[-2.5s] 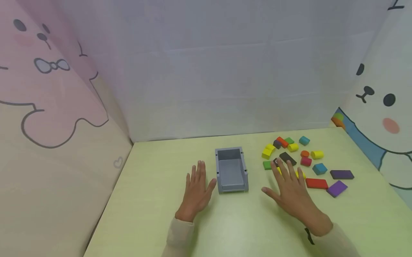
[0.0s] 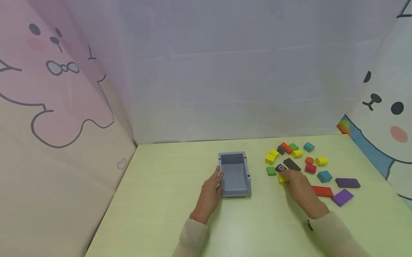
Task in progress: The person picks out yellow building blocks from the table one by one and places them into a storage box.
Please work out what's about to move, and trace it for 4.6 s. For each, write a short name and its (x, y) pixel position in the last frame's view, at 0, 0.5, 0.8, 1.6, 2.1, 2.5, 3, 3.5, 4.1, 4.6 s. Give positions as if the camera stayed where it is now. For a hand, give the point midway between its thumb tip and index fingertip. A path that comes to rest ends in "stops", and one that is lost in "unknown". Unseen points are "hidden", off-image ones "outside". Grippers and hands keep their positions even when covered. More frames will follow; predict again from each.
yellow cylinder block: (283, 179) (280, 177) (272, 173) (257, 169) (240, 173) (235, 176) (231, 182) (228, 184) stops
right hand: (281, 179) (278, 178) (271, 176) (256, 170) (241, 174) (234, 178) (229, 182) (227, 185) stops

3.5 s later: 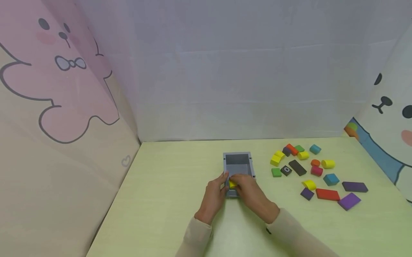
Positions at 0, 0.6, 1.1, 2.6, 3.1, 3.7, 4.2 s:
right hand: (232, 185) (231, 184) (231, 184) (231, 182) (240, 169) (264, 157) (272, 158)

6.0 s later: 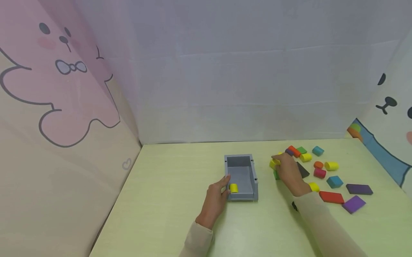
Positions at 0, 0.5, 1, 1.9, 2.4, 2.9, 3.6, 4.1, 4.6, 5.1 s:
yellow cube block: (274, 163) (266, 159) (260, 158) (246, 170) (244, 179) (243, 184) stops
right hand: (274, 163) (266, 159) (260, 157) (245, 171) (241, 182) (240, 187) stops

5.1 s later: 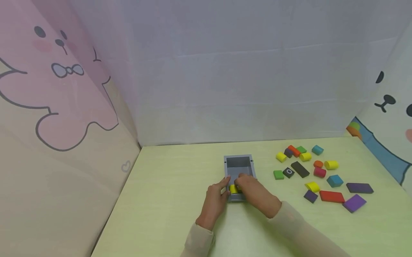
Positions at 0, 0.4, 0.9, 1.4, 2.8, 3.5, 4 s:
right hand: (239, 189) (239, 181) (251, 164) (263, 157) (278, 158) (281, 159) (280, 161)

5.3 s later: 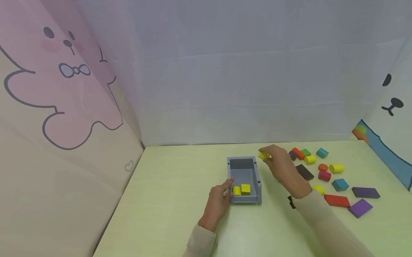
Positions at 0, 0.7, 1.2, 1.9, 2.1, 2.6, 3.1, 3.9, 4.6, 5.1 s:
yellow cylinder block: (264, 155) (246, 165) (241, 170) (238, 176) (237, 178) stops
right hand: (261, 156) (243, 166) (238, 172) (235, 178) (234, 179) (233, 183) (232, 182) (233, 182) (277, 166) (314, 183)

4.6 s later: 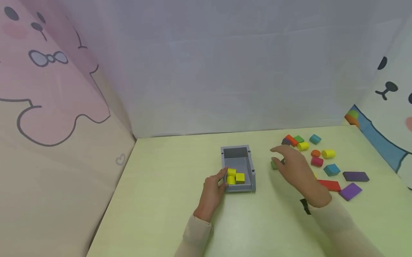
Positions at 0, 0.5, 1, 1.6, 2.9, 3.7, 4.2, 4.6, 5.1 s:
yellow half-round block: (310, 177) (310, 177) (308, 174) (307, 169) (248, 156) (241, 162) (239, 164) (239, 168) (239, 172)
right hand: (271, 156) (307, 171) (309, 175) (304, 171) (247, 159) (239, 165) (238, 165) (238, 168) (239, 170)

